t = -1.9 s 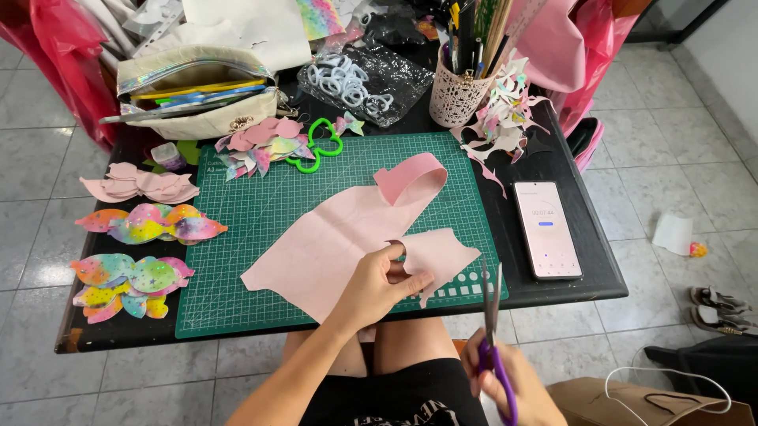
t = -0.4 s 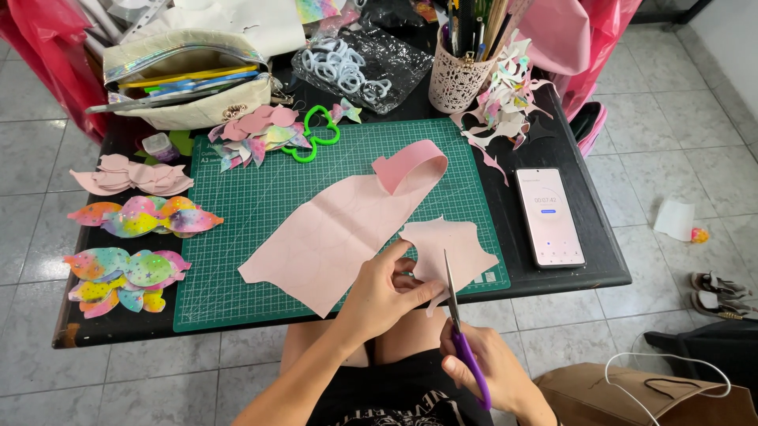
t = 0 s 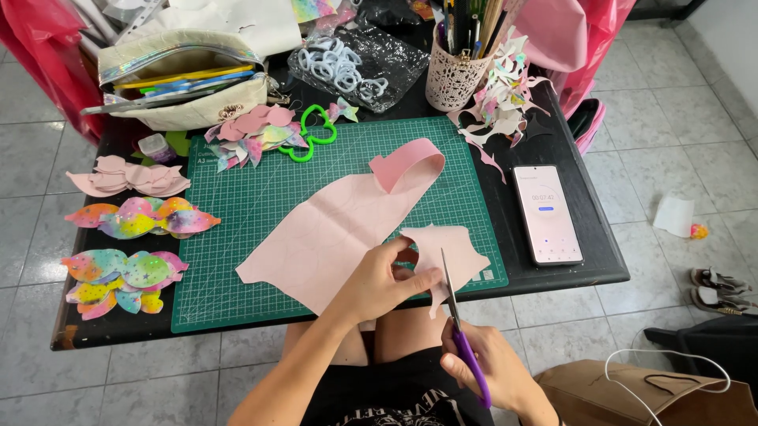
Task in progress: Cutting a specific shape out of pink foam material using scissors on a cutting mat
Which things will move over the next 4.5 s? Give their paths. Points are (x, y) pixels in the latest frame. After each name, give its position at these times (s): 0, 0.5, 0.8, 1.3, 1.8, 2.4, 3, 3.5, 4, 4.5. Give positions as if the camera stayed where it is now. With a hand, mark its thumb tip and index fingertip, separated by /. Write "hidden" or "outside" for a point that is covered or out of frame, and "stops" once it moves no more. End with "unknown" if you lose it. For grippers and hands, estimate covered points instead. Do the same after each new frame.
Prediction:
small pink foam piece: (444, 257) (441, 246) (438, 249) (438, 249) (436, 253) (441, 258) (448, 263) (454, 268) (455, 274) (458, 277)
left hand: (438, 276)/(428, 264) (448, 285)/(430, 258) (447, 289)/(429, 259) (446, 289)/(428, 257) (442, 290)/(427, 259) (442, 299)/(410, 274) (442, 294)/(414, 248) (444, 304)/(429, 248) (441, 303)/(426, 238) (442, 298)/(437, 235)
right hand: (440, 356)/(458, 362) (447, 355)/(443, 354) (445, 357)/(436, 352) (443, 355)/(438, 354) (441, 356)/(442, 359) (446, 364)/(450, 366) (450, 365)/(450, 362) (459, 367)/(461, 364) (460, 370)/(473, 370) (469, 368)/(476, 365)

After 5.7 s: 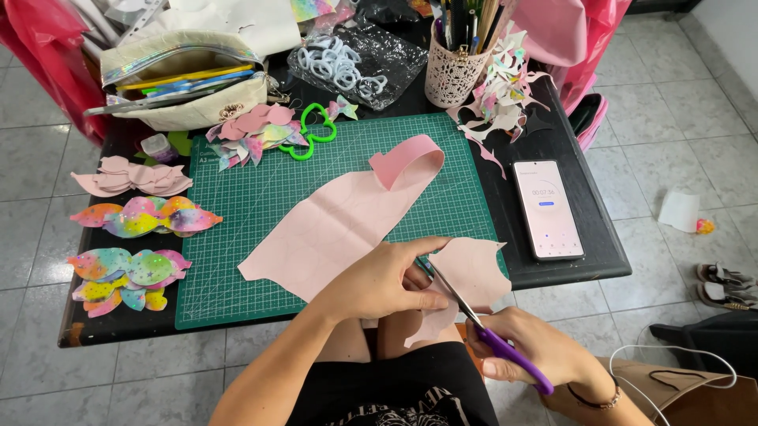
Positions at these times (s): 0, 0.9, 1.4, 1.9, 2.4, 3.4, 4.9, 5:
purple-handled scissors: (480, 327) (469, 330) (460, 334) (461, 340) (460, 341) (466, 341) stops
left hand: (448, 307)/(455, 243) (444, 299)/(445, 234) (439, 289)/(438, 292) (440, 296)/(405, 306) (444, 299)/(429, 304) (448, 281)/(432, 297) (446, 288)/(423, 303) (445, 286)/(419, 302)
right hand: (482, 371)/(499, 358) (454, 363)/(469, 367) (433, 358)/(448, 366) (436, 361)/(450, 365) (435, 360)/(445, 370) (439, 361)/(449, 362) stops

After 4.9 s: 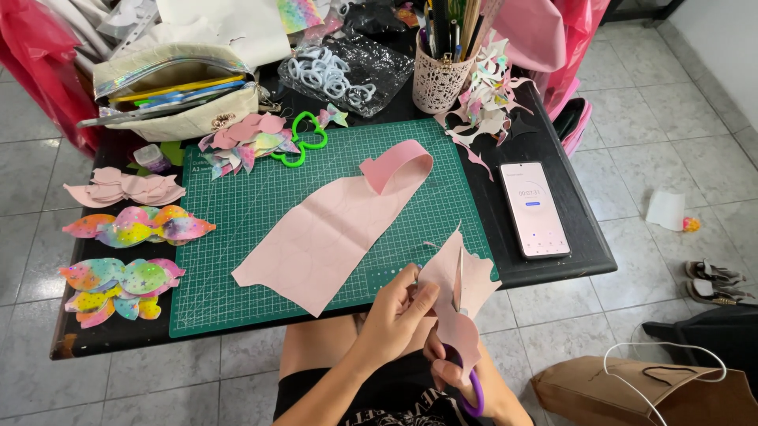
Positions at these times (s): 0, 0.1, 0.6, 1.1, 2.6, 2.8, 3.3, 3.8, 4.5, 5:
purple-handled scissors: (463, 340) (463, 339) (462, 340) (453, 336) (450, 333) (449, 333) (452, 332) (458, 331) (462, 330) (465, 328)
small pink foam piece: (457, 288) (458, 288) (460, 294) (444, 278) (449, 294) (449, 294) (450, 296) (456, 299) stops
left hand: (436, 287)/(414, 303) (435, 285)/(411, 302) (434, 287)/(406, 302) (426, 272)/(423, 281) (435, 287)/(435, 296) (435, 287)/(435, 297) (435, 289)/(433, 304) (437, 295)/(437, 304) stops
right hand: (434, 361)/(444, 361) (434, 360)/(446, 362) (437, 366)/(445, 370) (432, 363)/(433, 363) (427, 362)/(437, 363) (428, 362)/(441, 360) (435, 366)/(449, 361) (443, 369)/(462, 362) (449, 367)/(472, 359) (466, 366)/(477, 357)

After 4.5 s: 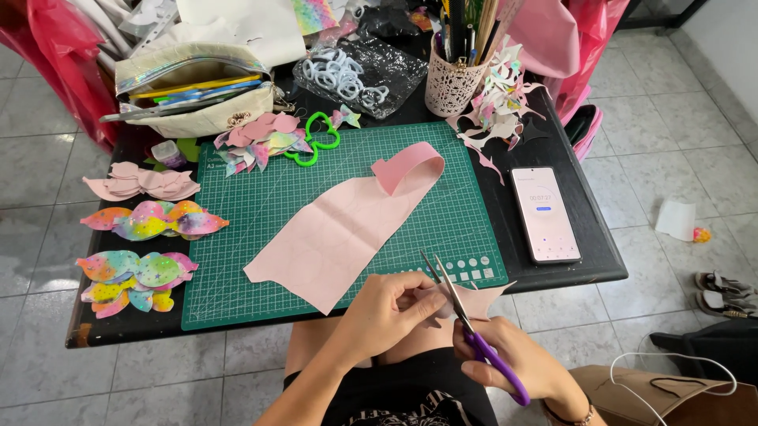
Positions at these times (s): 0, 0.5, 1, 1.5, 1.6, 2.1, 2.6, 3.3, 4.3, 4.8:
purple-handled scissors: (470, 331) (473, 330) (460, 321) (455, 310) (453, 307) (454, 294) (461, 280) (453, 268) (486, 242) (490, 245)
small pink foam piece: (464, 303) (465, 300) (460, 289) (456, 281) (455, 278) (452, 261) (416, 251) (406, 236) (417, 224) (425, 227)
left hand: (445, 299)/(444, 307) (447, 300)/(445, 308) (447, 284)/(443, 303) (447, 273)/(441, 295) (448, 271)/(442, 293) (443, 262)/(435, 273) (421, 240)/(420, 255) (413, 229)/(415, 236) (431, 245)/(425, 242) (425, 235)/(426, 239)
right hand: (457, 367)/(479, 361) (473, 367)/(484, 359) (439, 350)/(457, 357) (431, 332)/(439, 340) (431, 328)/(439, 340) (429, 313)/(443, 327) (446, 312)/(471, 312) (437, 297)/(462, 298) (440, 246)/(464, 258) (448, 252)/(463, 265)

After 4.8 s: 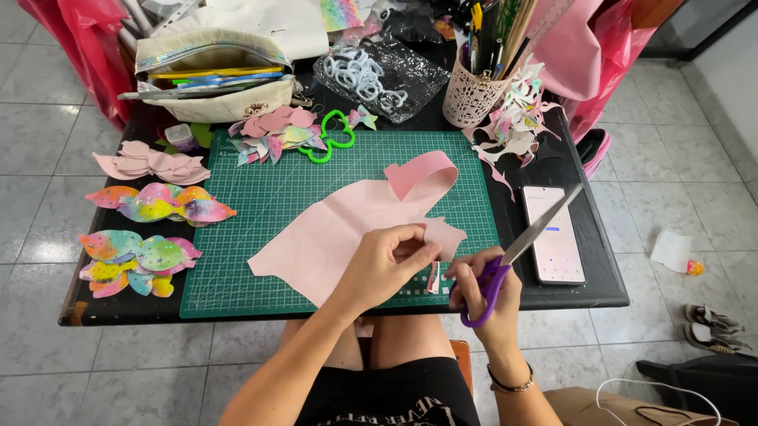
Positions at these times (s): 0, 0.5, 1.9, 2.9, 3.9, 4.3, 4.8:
purple-handled scissors: (503, 263) (464, 304) (470, 308) (471, 309) stops
small pink foam piece: (439, 239) (453, 231) (456, 215) (452, 251) (449, 227) (450, 226) (455, 224)
left hand: (440, 247)/(439, 251) (451, 239)/(445, 252) (458, 249)/(459, 264) (458, 267)/(426, 293) (462, 266)/(445, 253) (463, 262)/(447, 249) (464, 268)/(441, 245)
right hand: (461, 266)/(474, 280) (454, 347)/(456, 337) (452, 341)/(461, 336) (468, 347)/(446, 336) (464, 342)/(451, 333) (461, 343)/(455, 337) (468, 344)/(463, 338)

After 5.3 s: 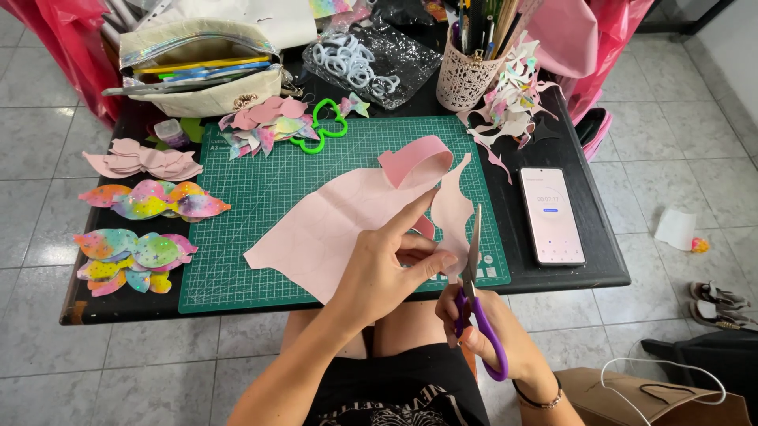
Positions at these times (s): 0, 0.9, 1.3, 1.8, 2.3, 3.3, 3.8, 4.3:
small pink foam piece: (451, 217) (463, 220) (466, 229) (468, 235) (473, 242) (467, 236) (467, 237) (464, 242)
left hand: (454, 259)/(438, 186) (454, 255)/(455, 189) (455, 265)/(462, 198) (456, 269)/(467, 207) (458, 279)/(472, 214) (458, 264)/(441, 248) (459, 257)/(457, 253) (460, 262)/(458, 263)
right hand: (465, 333)/(461, 325) (469, 334)/(473, 329) (473, 338)/(477, 328) (478, 339)/(485, 333) (486, 344)/(488, 331) (453, 328)/(480, 331) (442, 327)/(459, 329) (440, 328)/(456, 327)

